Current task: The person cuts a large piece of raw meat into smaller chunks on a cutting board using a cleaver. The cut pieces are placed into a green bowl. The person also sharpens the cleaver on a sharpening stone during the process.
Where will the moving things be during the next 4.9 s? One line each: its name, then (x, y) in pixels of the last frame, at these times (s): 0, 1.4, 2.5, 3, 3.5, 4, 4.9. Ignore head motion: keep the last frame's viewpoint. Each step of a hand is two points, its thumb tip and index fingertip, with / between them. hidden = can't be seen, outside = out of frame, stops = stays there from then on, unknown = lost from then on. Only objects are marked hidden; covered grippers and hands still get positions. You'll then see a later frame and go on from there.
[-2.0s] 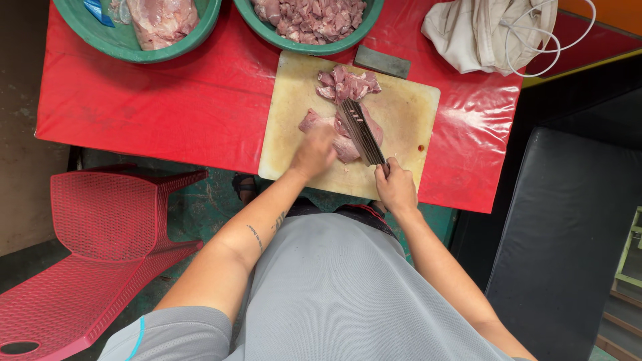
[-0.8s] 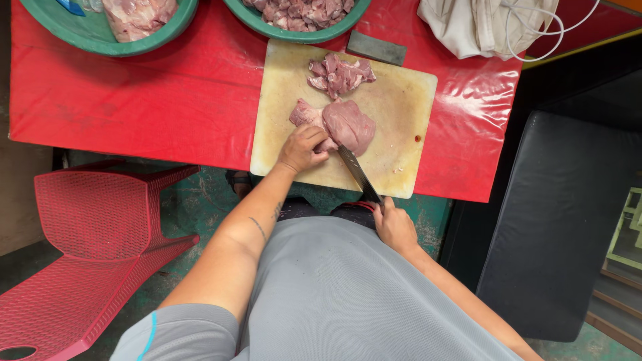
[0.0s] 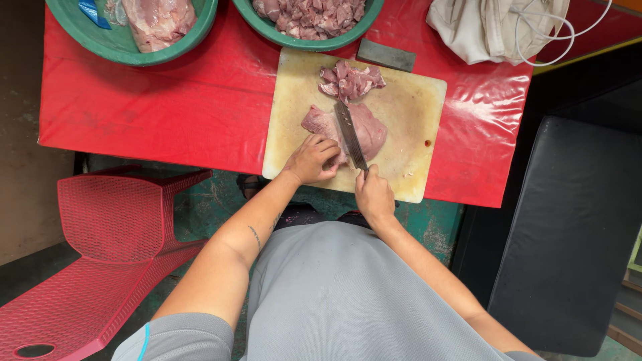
steel cleaver: (351, 138) (332, 125) (358, 163) (331, 121) (360, 129) (406, 148) (386, 160)
large chunk of raw meat: (361, 131) (361, 131) (361, 131) (361, 131) (373, 124) (412, 123) (401, 129)
strip of raw meat: hidden hidden (314, 138) (314, 150) (329, 147) (348, 135) (337, 130)
left hand: (334, 166)/(337, 153) (332, 152)/(335, 142) (307, 168)/(310, 156) (317, 178)/(319, 168) (324, 159)/(326, 143) (347, 140)/(346, 134) (320, 143)/(323, 132)
right hand: (360, 172)/(369, 175) (343, 158)/(354, 160) (375, 198)/(383, 199) (341, 154)/(351, 155) (368, 160)/(376, 164) (411, 181)/(419, 184) (395, 194)/(401, 196)

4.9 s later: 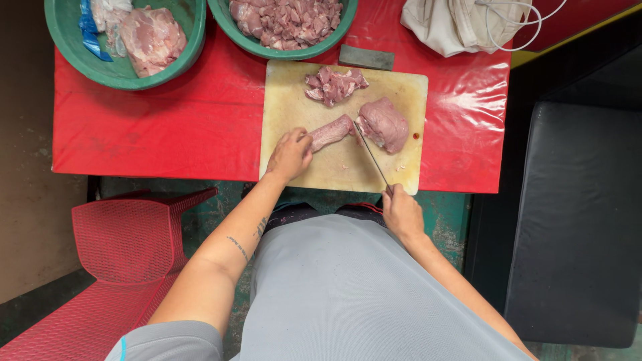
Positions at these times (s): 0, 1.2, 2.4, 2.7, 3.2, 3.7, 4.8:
steel cleaver: (373, 160) (328, 154) (349, 171) (347, 165) (341, 151) (328, 153) (325, 155)
strip of raw meat: (323, 136) (311, 148) (309, 152) (308, 144) (314, 145) (314, 150) (314, 153)
left hand: (308, 150)/(310, 139) (314, 149)/(313, 144) (308, 160)/(302, 146) (311, 149)/(301, 142) (307, 163)/(311, 148) stops
right hand: (384, 192)/(392, 194) (345, 183)/(354, 187) (366, 199)/(376, 202) (366, 194)/(374, 196) (357, 179)/(365, 182) (350, 179)/(360, 179) (347, 179)/(357, 182)

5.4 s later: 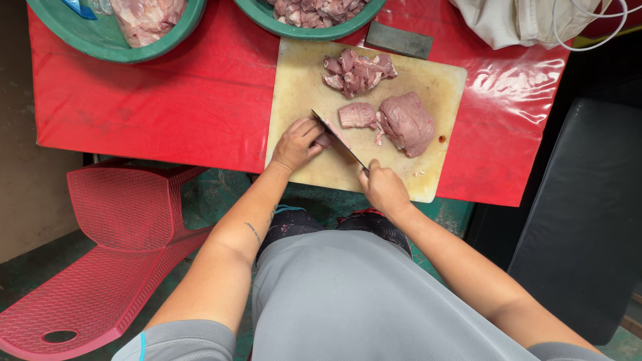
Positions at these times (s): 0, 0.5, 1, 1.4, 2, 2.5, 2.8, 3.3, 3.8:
steel cleaver: (341, 141) (357, 147) (341, 143) (317, 112) (341, 156) (331, 147) (330, 146) (327, 141) (364, 173)
strip of raw meat: (325, 135) (321, 136) (324, 141) (320, 139) (323, 144) (322, 144) (322, 141) (322, 140) (312, 152)
left hand: (324, 143)/(323, 127) (312, 148)/(317, 138) (316, 152)/(323, 141) (317, 150)/(321, 140) (318, 151)/(322, 140) (318, 150)/(320, 140) (318, 149)/(320, 140) (317, 151)/(319, 141) (308, 159)/(311, 149)
right hand: (361, 172)/(374, 175) (371, 182)/(380, 186) (360, 172)/(372, 176) (338, 140)/(349, 142) (360, 187)/(370, 192) (352, 179)/(364, 182) (353, 178)/(364, 180) (349, 171)/(363, 170) (383, 201)/(393, 206)

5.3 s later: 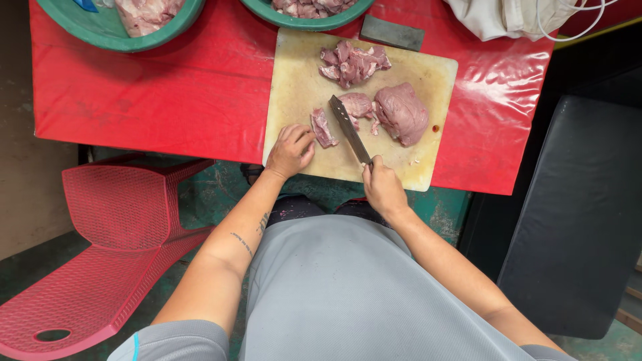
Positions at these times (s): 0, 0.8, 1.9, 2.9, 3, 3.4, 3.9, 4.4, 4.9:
steel cleaver: (350, 131) (335, 139) (324, 114) (403, 126) (411, 124) (437, 139) (437, 153) (410, 147) (388, 152)
strip of raw meat: (322, 127) (329, 129) (327, 134) (356, 118) (362, 118) (369, 111) (371, 78) hidden hidden
small block of raw meat: (356, 104) (356, 104) (356, 104) (356, 104) (356, 104) (359, 99) (374, 83) (364, 102) (355, 106)
left hand: (311, 144)/(313, 135) (322, 137)/(324, 127) (320, 136)/(320, 126) (345, 131)/(345, 113) (346, 136)/(350, 114) (366, 115)/(365, 103) (370, 90)/(370, 81) (355, 99)/(360, 90) (350, 112)/(348, 98)
right hand: (363, 165)/(372, 168) (347, 178)/(356, 180) (336, 152)/(344, 152) (418, 161)/(415, 172) (423, 160)/(419, 170) (434, 176)/(432, 181) (431, 187)/(429, 194) (411, 185)/(416, 193) (399, 192)/(403, 194)

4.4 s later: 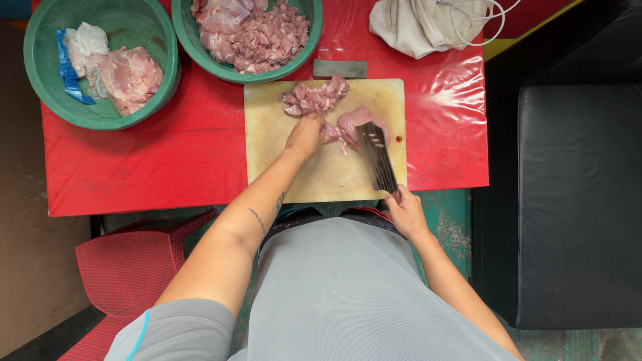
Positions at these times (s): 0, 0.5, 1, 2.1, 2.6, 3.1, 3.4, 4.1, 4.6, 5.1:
steel cleaver: (377, 160) (361, 169) (360, 166) (334, 158) (326, 152) (314, 143) (325, 153) (328, 166) (319, 162) (321, 162)
small block of raw meat: (326, 131) (318, 136) (321, 152) (320, 148) (319, 148) (317, 152) (320, 154) (316, 160) stops
left hand: (321, 131)/(324, 123) (319, 143)/(315, 131) (318, 158)/(315, 138) (326, 163)/(325, 155) (326, 163)/(324, 156) (327, 164)/(324, 157) (323, 166)/(323, 154) (315, 175)/(317, 166) stops
right hand: (387, 194)/(394, 201) (379, 203)/(384, 204) (376, 194)/(384, 197) (354, 184)/(364, 186) (347, 177)/(356, 179) (335, 167)/(345, 168) (346, 176)/(357, 178) (350, 190)/(359, 193) (342, 188)/(351, 189) (342, 186)/(352, 190)

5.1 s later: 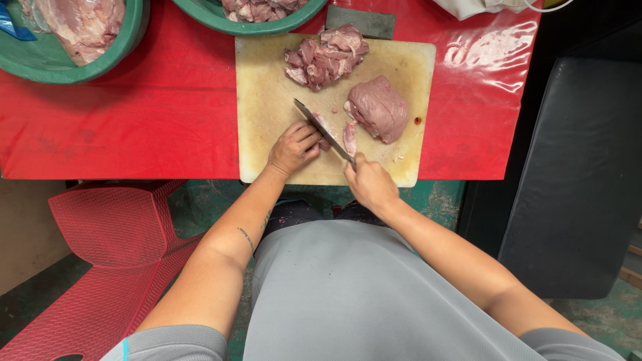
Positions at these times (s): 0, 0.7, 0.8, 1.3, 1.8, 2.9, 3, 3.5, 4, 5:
steel cleaver: (325, 131) (317, 121) (321, 127) (307, 114) (348, 142) (329, 141) (337, 148) (303, 113) (347, 145) (382, 148)
small block of raw meat: (321, 133) (320, 130) (319, 132) (316, 126) (307, 137) (320, 129) (320, 129) (317, 128) (319, 138) (347, 53)
left hand: (316, 146)/(321, 134) (317, 145)/(321, 133) (317, 145)/(321, 134) (317, 147)/(321, 136) (306, 148)/(309, 137) (314, 138)/(316, 128) (314, 138)/(316, 130) (315, 138)/(315, 131) (311, 144)/(313, 136) (349, 73)/(359, 47)
right hand: (347, 164)/(357, 167) (339, 156)/(350, 149) (343, 161)/(353, 158) (330, 148)/(341, 148) (368, 175)/(377, 180) (353, 173)/(364, 175) (358, 177)/(369, 179) (327, 146)/(338, 145) (371, 178)/(378, 182) (399, 183)/(403, 185)

